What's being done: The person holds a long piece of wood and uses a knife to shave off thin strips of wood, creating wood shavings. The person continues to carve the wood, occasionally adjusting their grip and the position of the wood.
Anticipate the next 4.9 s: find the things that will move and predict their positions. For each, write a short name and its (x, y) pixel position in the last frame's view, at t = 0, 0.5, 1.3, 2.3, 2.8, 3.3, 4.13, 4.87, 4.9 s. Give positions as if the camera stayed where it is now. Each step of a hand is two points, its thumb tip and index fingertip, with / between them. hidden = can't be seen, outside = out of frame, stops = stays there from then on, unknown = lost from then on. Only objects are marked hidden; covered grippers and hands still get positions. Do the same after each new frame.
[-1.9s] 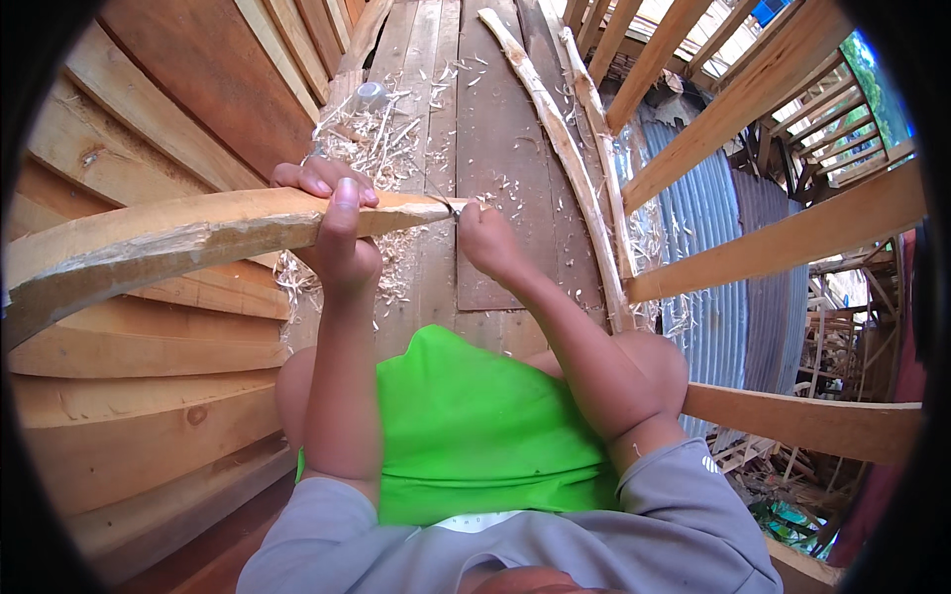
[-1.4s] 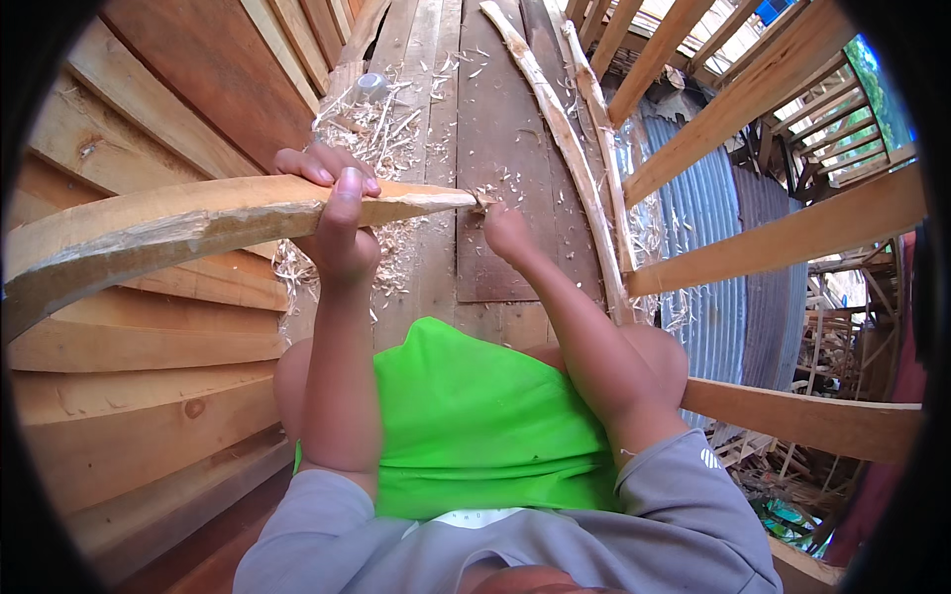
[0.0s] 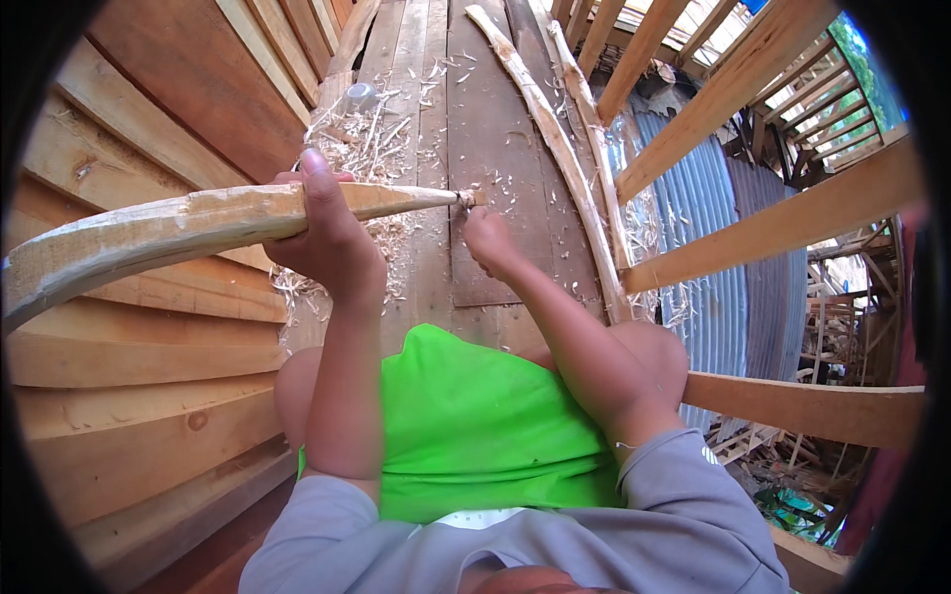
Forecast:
long tapered piece of wood: (253, 214) (252, 224) (267, 212) (256, 224) (272, 208) (256, 207) (226, 230) (177, 234) (174, 235)
knife: (461, 200) (422, 195) (451, 197) (388, 198) (451, 199) (454, 194) (458, 203) (465, 197) (476, 202)
left hand: (306, 158)/(312, 178) (298, 157)/(290, 172) (305, 157)/(289, 175) (298, 171)/(272, 186) (307, 164)/(289, 180) (311, 158)/(300, 173) (324, 174)/(297, 193) (337, 176)/(306, 187) (339, 176)/(308, 186)
right hand: (474, 206)/(471, 238) (447, 198)/(442, 226) (474, 203)/(469, 233) (442, 192)/(441, 224) (470, 202)/(468, 228) (472, 200)/(470, 231) (476, 208)/(471, 241) (468, 194)/(467, 214) (472, 195)/(472, 216)

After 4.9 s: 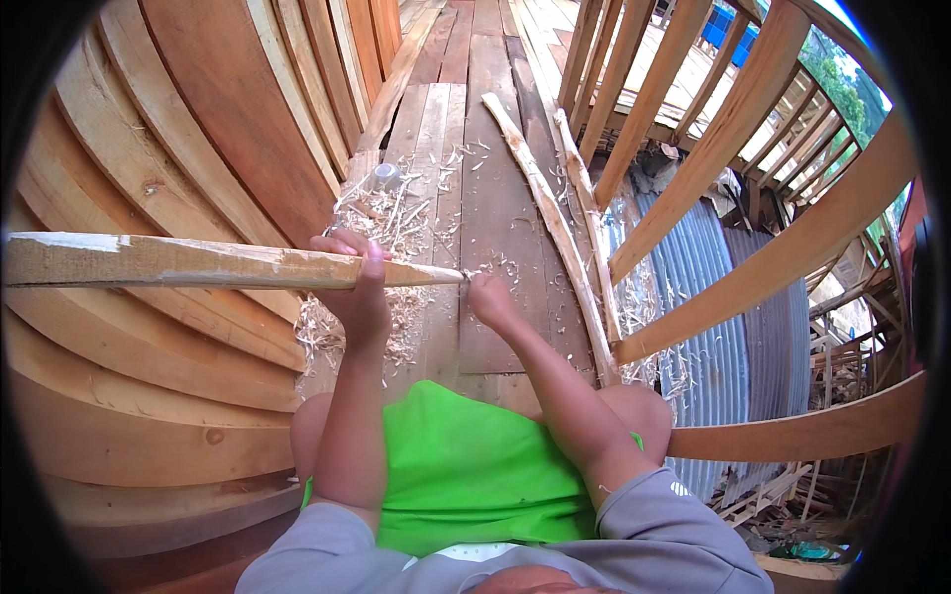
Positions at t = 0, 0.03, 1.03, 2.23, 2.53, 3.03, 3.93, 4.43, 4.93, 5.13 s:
long tapered piece of wood: (264, 267) (261, 268) (180, 215) hidden hidden hidden hidden hidden hidden hidden
knife: (467, 276) (475, 281) (505, 366) (862, 290) hidden (720, 533) (596, 203) (532, 224) (532, 281) (500, 277)
green tote bag: (478, 475) (478, 475) (478, 475) (484, 495) outside (551, 589) (490, 495) (477, 472) stops
left hand: (365, 249)/(340, 255) (367, 250)/(341, 254) (417, 275)/(404, 266) unknown
right hand: (469, 274)/(468, 292) (473, 275)/(473, 293) (528, 398)/(555, 379) (833, 314)/(830, 335) (863, 399)/(863, 439) (710, 561)/(722, 558) (549, 235)/(560, 240) (521, 258)/(523, 266) (528, 288)/(528, 306) (508, 290)/(506, 303)

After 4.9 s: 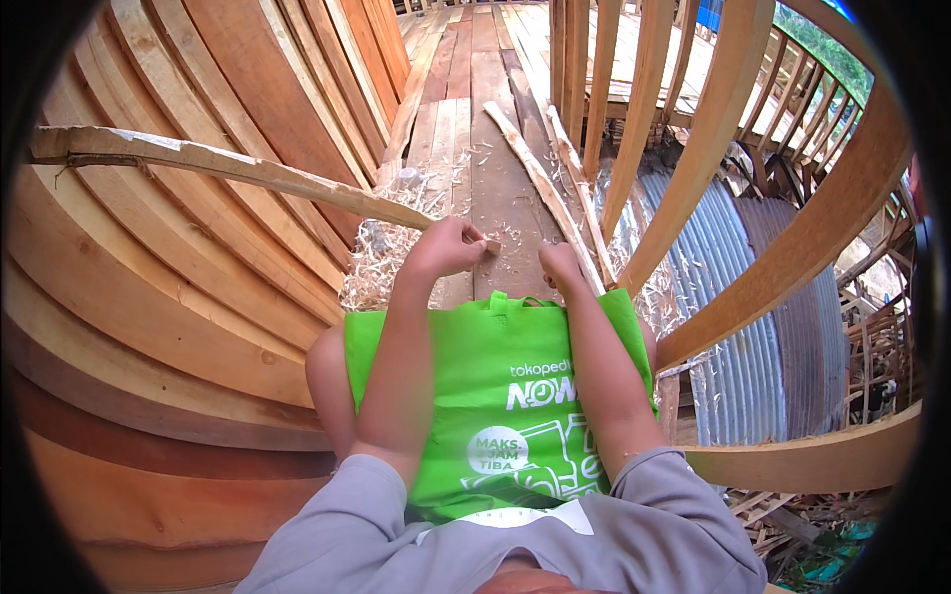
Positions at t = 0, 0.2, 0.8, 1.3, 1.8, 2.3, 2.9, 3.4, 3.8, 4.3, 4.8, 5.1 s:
long tapered piece of wood: (290, 180) (290, 180) (267, 184) (253, 185) (327, 188) (340, 200) (344, 199) (341, 192) (336, 197) (346, 199) (354, 197) (354, 196)
knife: (542, 241) (515, 240) (490, 242) (485, 247) (478, 234) (433, 228) (462, 236) (487, 244) (446, 229) (469, 237) (512, 232) (503, 237)
left hand: (482, 247)/(474, 244) (460, 269)/(437, 278) (393, 204)/(368, 179) (389, 209)/(378, 205) (378, 213)/(371, 196) (370, 220)/(369, 207) (371, 219)/(369, 209) (375, 219)/(374, 207) (373, 222)/(372, 209) (371, 222)/(369, 209) (371, 221)/(373, 204) (372, 220)/(374, 200)
right hand: (539, 247)/(542, 264) (522, 249)/(523, 262) (495, 250)/(497, 264) (490, 255)/(491, 270) (486, 247)/(484, 270) (470, 245)/(477, 262) (476, 253)/(483, 265) (487, 252)/(494, 263) (468, 250)/(474, 260) (475, 251)/(482, 258) (517, 244)/(524, 251) (510, 254)/(507, 263)

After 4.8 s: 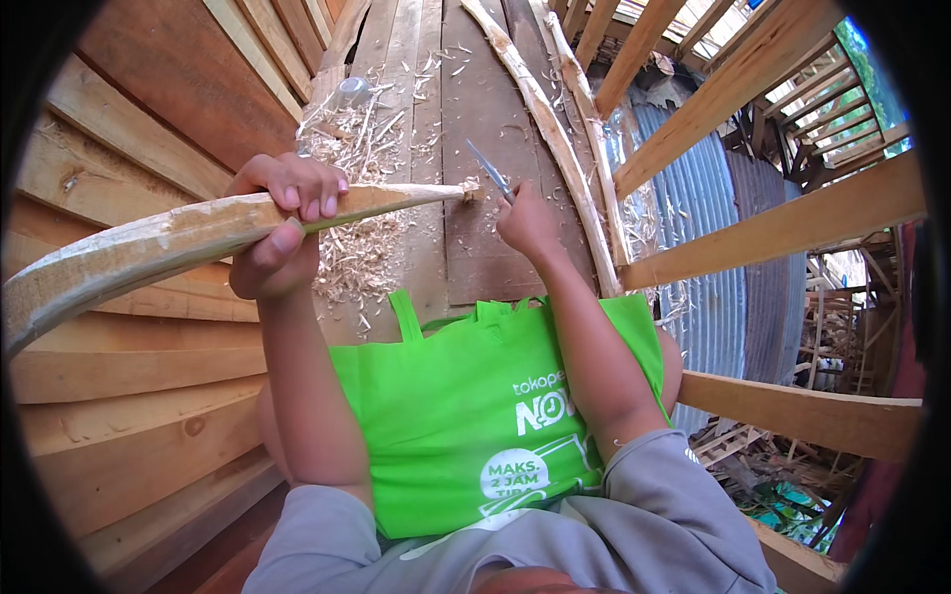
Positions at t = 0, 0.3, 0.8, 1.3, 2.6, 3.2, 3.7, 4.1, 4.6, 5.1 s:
long tapered piece of wood: (230, 224) (230, 222) (226, 226) (221, 232) (220, 223) (216, 215) (205, 234) (157, 246) (188, 253) (211, 250)
knife: (495, 177) (481, 180) (467, 178) (462, 193) (460, 194) (474, 192) (413, 186) (444, 193) (461, 209) (451, 209)
left hand: (280, 245)/(280, 201) (282, 244)/(283, 191) (276, 249)/(276, 202) (276, 248)/(269, 208) (272, 214)/(263, 168) (289, 231)/(288, 194) (283, 234)/(280, 202) (284, 213)/(248, 165) (286, 215)/(254, 184) (277, 200)/(256, 199)
right hand: (502, 196)/(509, 203) (489, 204)/(484, 214) (463, 194)/(472, 217) (463, 187)/(483, 224) (463, 204)/(463, 218) (483, 191)/(483, 223) (458, 201)/(456, 228) (467, 199)/(465, 237) (472, 215)/(471, 248) (469, 213)/(464, 243)

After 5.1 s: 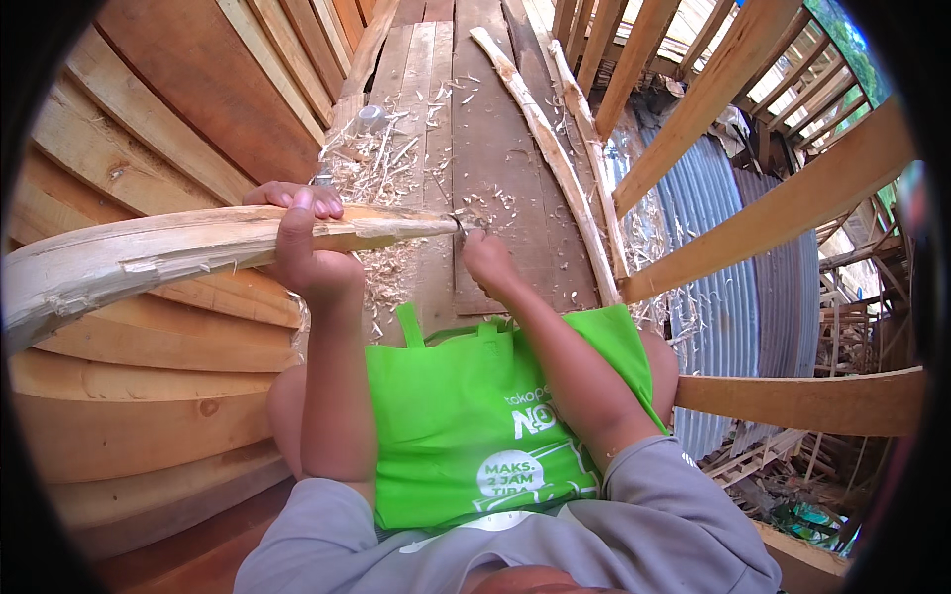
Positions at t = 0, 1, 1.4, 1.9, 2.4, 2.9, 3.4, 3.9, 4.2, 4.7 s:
knife: (459, 226) (440, 214) (435, 205) (449, 221) (482, 222) (433, 218) (403, 211) (454, 224) (414, 223) (433, 220)
left hand: (301, 200)/(285, 199) (291, 202)/(280, 202) (290, 199)/(283, 200) (293, 196)/(285, 198) (298, 190)/(287, 193) (281, 196)/(275, 203) (287, 198)/(275, 205) (292, 193)/(283, 199) (284, 199)/(274, 205) (290, 188)/(281, 193)
right hand: (475, 230)/(472, 258) (466, 228)/(464, 256) (459, 217)/(456, 248) (469, 224)/(468, 252) (491, 232)/(489, 264) (454, 226)/(451, 261) (444, 216)/(449, 257) (466, 222)/(464, 255) (448, 219)/(446, 252) (458, 219)/(458, 257)

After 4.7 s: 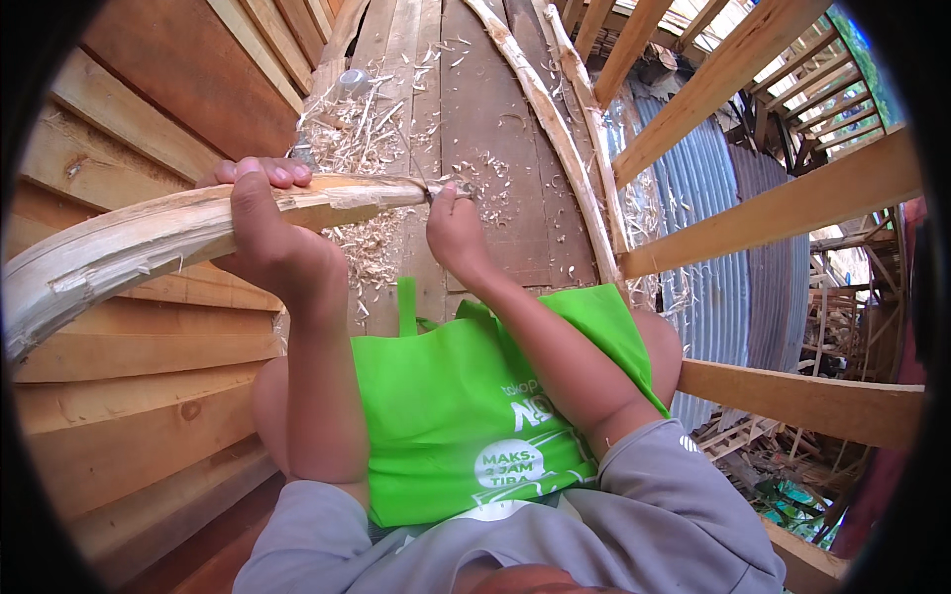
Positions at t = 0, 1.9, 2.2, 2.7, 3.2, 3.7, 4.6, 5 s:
long tapered piece of wood: (214, 220) (188, 223) (157, 208) (137, 159) (149, 186) (192, 258) (209, 310) (176, 352)
knife: (425, 189) (454, 190) (457, 189) (485, 199) (490, 217) (450, 189) (528, 215) (535, 199)
left hand: (260, 160)/(251, 166) (274, 161)/(257, 168) (286, 153)/(264, 161) (307, 131)/(285, 142) (323, 178)/(280, 174) (261, 216)/(237, 204) (159, 301)/(147, 251) (136, 361)/(115, 291)
right hand: (453, 187)/(452, 228) (474, 201)/(470, 236) (475, 205)/(472, 238) (491, 205)/(495, 245) (490, 208)/(494, 234) (459, 215)/(466, 226) (509, 257)/(513, 232) (505, 248)/(520, 215)

